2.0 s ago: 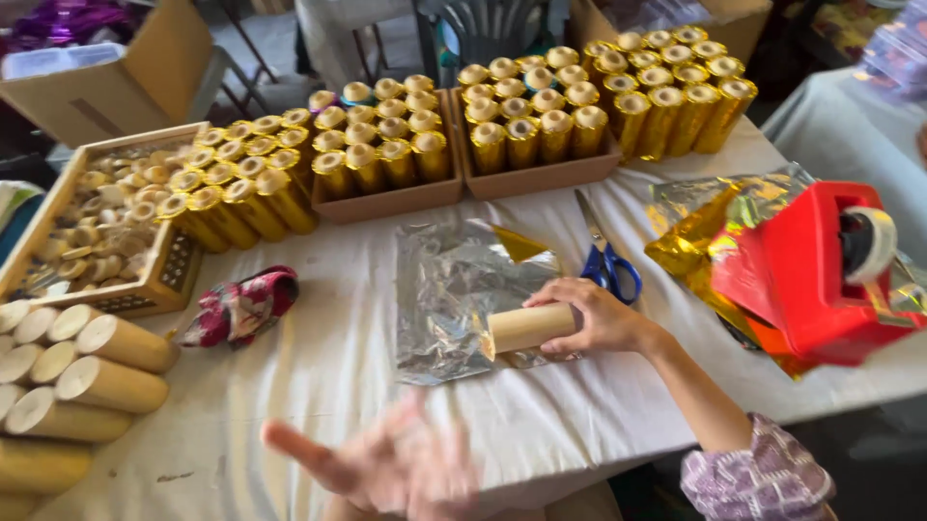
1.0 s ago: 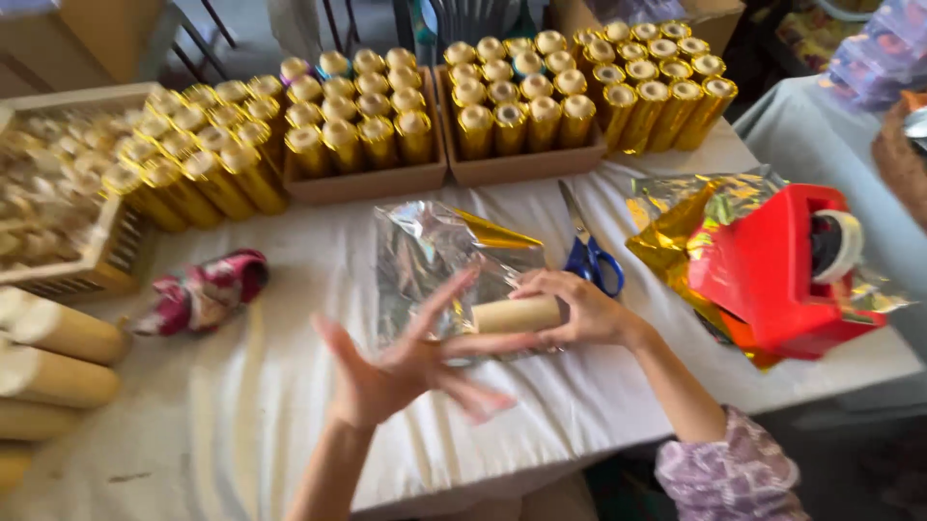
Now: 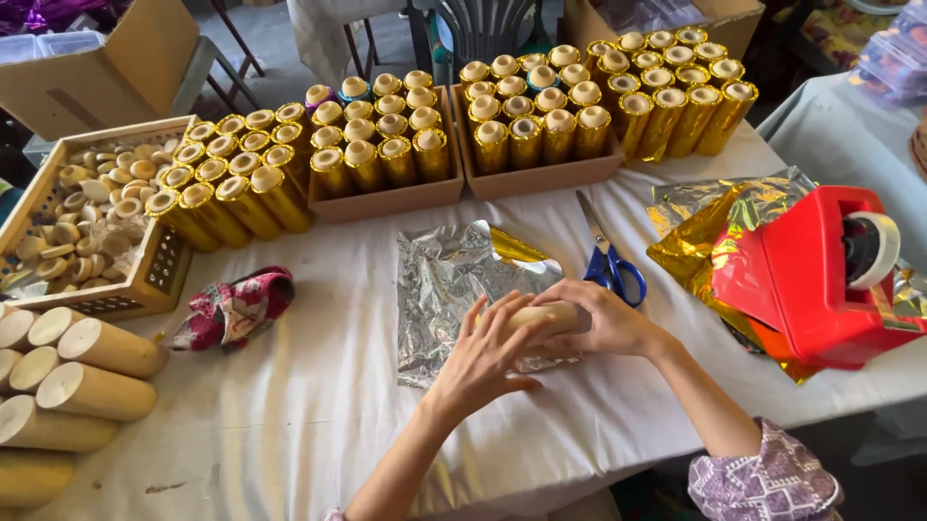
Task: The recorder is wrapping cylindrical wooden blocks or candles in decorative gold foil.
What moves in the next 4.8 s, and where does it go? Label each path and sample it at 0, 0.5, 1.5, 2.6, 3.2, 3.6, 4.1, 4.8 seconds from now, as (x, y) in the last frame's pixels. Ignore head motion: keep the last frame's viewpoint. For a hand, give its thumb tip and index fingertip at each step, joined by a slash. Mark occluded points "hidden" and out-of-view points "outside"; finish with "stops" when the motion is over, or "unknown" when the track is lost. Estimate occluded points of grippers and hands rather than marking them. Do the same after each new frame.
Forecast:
gold and silver foil sheet: (452, 289) (452, 289) (480, 271) (490, 274) (480, 289) (475, 279) stops
left hand: (540, 383)/(546, 314) (531, 349)/(541, 317) (516, 345)/(516, 310) (499, 356)/(496, 294) (438, 359)/(439, 318) (531, 337)/(531, 319) (530, 340)/(527, 307) (527, 336)/(526, 305)
right hand: (548, 346)/(536, 300) (549, 349)/(533, 302) (549, 321)/(534, 296) (557, 333)/(545, 293) (556, 329)/(547, 292) (554, 326)/(544, 289) (559, 305)/(543, 292) (564, 308)/(546, 294)

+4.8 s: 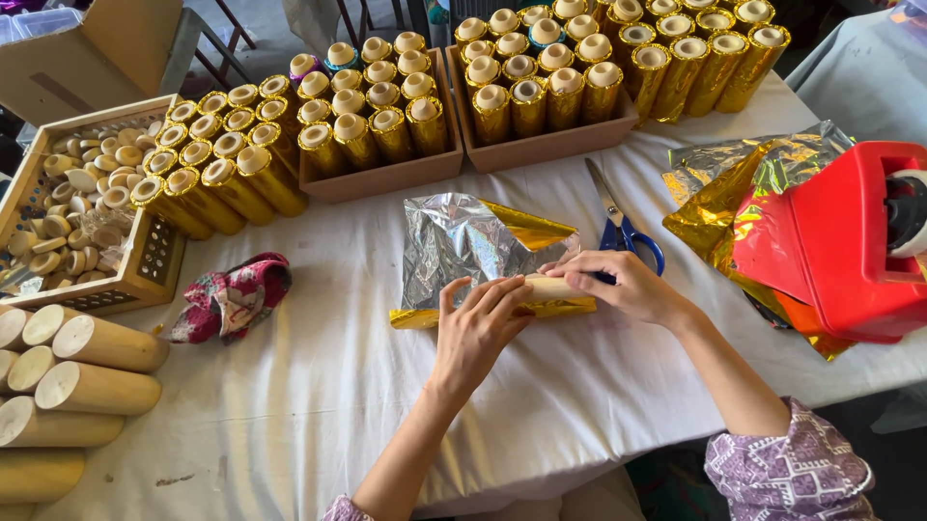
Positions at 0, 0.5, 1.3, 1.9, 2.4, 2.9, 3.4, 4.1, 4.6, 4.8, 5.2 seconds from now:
wooden cylinder: (545, 289) (549, 285) (543, 277) hidden hidden (539, 262) (536, 265) hidden hidden hidden hidden
gold and silver foil sheet: (475, 258) (476, 261) (477, 257) (484, 267) (498, 270) (485, 272) (478, 272) (474, 268) (488, 270) (490, 273) (502, 277)
left hand: (529, 320)/(527, 287) (531, 317)/(524, 284) (536, 327)/(524, 278) (525, 306)/(520, 271) (528, 310)/(516, 270) (534, 315)/(517, 273) (530, 312)/(517, 271) (534, 307)/(529, 264) (537, 309)/(531, 271) (538, 312)/(529, 269) (536, 306)/(522, 257)
right hand: (568, 289)/(549, 275) (562, 302)/(555, 277) (559, 279)/(552, 270) (569, 269)/(547, 251) (562, 296)/(571, 250) (591, 251)/(576, 244) (570, 262)/(556, 260) (565, 264)/(557, 259) (577, 254)/(571, 230) (549, 312)/(557, 255) (549, 308)/(547, 262)

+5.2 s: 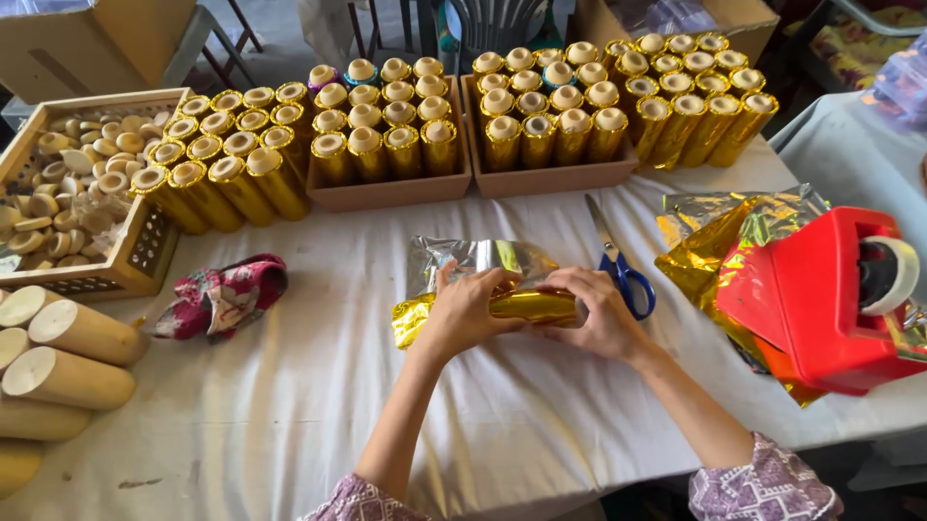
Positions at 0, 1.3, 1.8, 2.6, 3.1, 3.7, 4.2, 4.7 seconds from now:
left hand: (526, 327)/(517, 278) (418, 335)/(392, 274) (357, 321)/(348, 282) (524, 336)/(520, 297) (527, 338)/(523, 298) (529, 343)/(523, 304) (527, 344)/(523, 290) (528, 333)/(511, 279)
right hand: (539, 331)/(542, 285) (549, 325)/(548, 279) (551, 325)/(548, 281) (564, 290)/(553, 265) (582, 270)/(568, 259) (542, 275)/(553, 223) (560, 280)/(549, 258) (543, 320)/(530, 264)

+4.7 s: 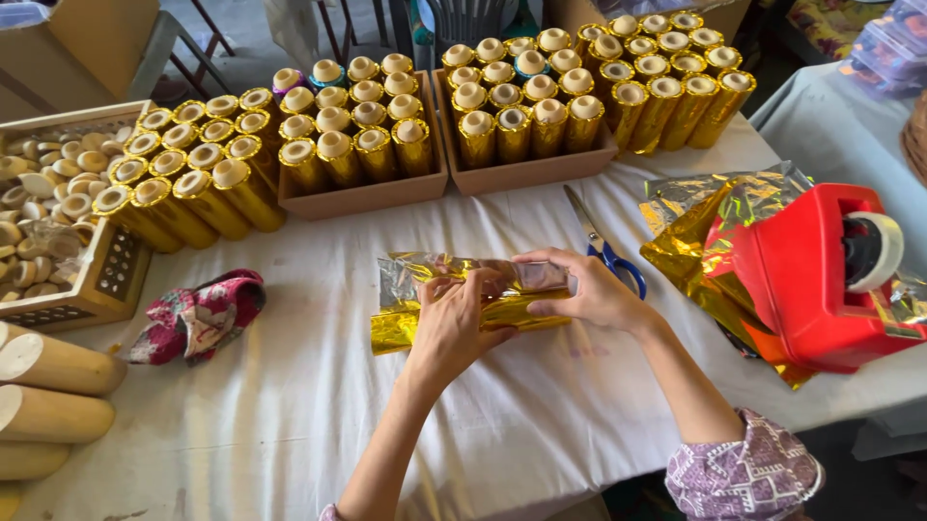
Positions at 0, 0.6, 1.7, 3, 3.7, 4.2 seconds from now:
left hand: (516, 330)/(495, 277) (407, 280)/(392, 237) (508, 321)/(508, 265) (513, 317)/(510, 277) (511, 304)/(504, 263) (510, 308)/(494, 267)
right hand: (530, 316)/(514, 260) (529, 309)/(516, 249) (531, 296)/(518, 259) (545, 298)/(532, 270) (533, 288)/(525, 259) (534, 299)/(519, 261)

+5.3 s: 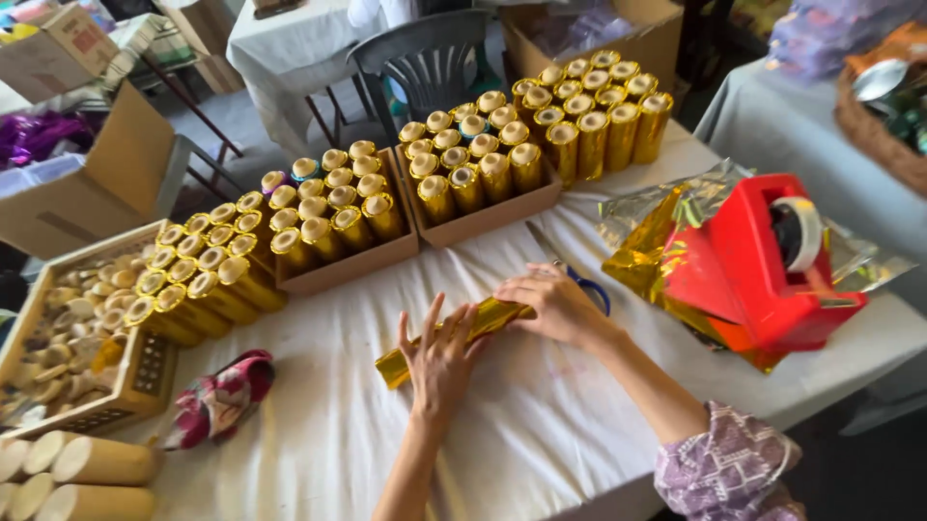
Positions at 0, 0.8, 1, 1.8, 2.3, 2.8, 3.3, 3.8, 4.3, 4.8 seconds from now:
piece of clear tape: hidden (837, 254) (837, 268) (816, 274) (817, 260) (843, 318) (848, 293) (897, 263) (917, 268) (884, 277)
right hand: (513, 324)/(498, 293) (840, 249)/(866, 253) (838, 271)/(862, 277) (830, 281)/(829, 278) (839, 276)/(833, 269) (862, 316)/(898, 308) (865, 300)/(908, 311) (910, 278)/outside outside (900, 297)/outside

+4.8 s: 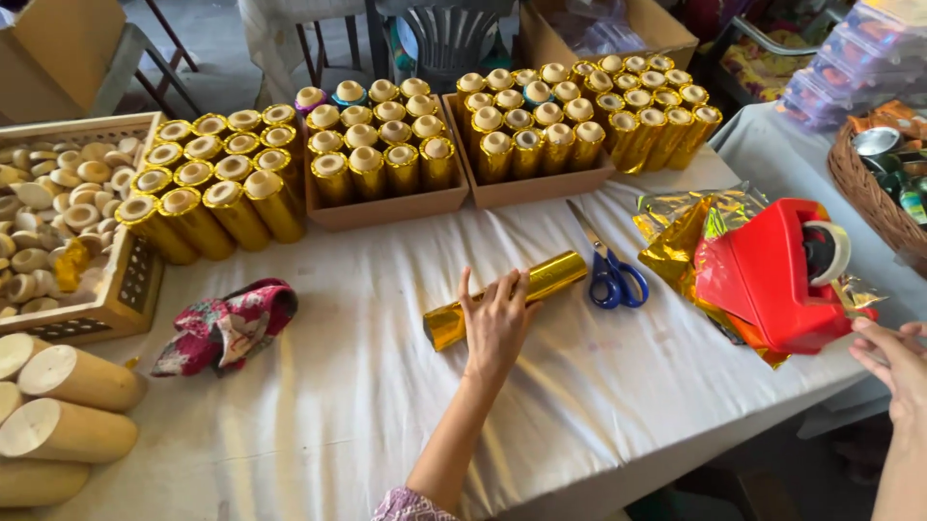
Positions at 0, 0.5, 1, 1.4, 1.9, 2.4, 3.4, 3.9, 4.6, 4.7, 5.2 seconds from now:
piece of clear tape: (850, 313) (847, 320) (856, 328) (834, 337) (614, 281) (556, 263) (549, 274) (542, 269) (544, 273) hidden hidden
left hand: (537, 308)/(522, 273) (537, 303)/(524, 268) (535, 303)/(520, 269) (536, 304)/(519, 270) (538, 305)/(527, 273) (531, 300)/(527, 275) (529, 296)/(530, 275) stops
right hand: (861, 331)/(899, 331) (855, 341)/(886, 342) (863, 340)/(894, 343) (839, 339)/(867, 344) (624, 286)/(640, 268) (555, 261)/(578, 249) (548, 271)/(572, 264) (544, 266)/(566, 268) (545, 275)/(568, 277) (563, 255)/(581, 259) (550, 292)/(533, 262)

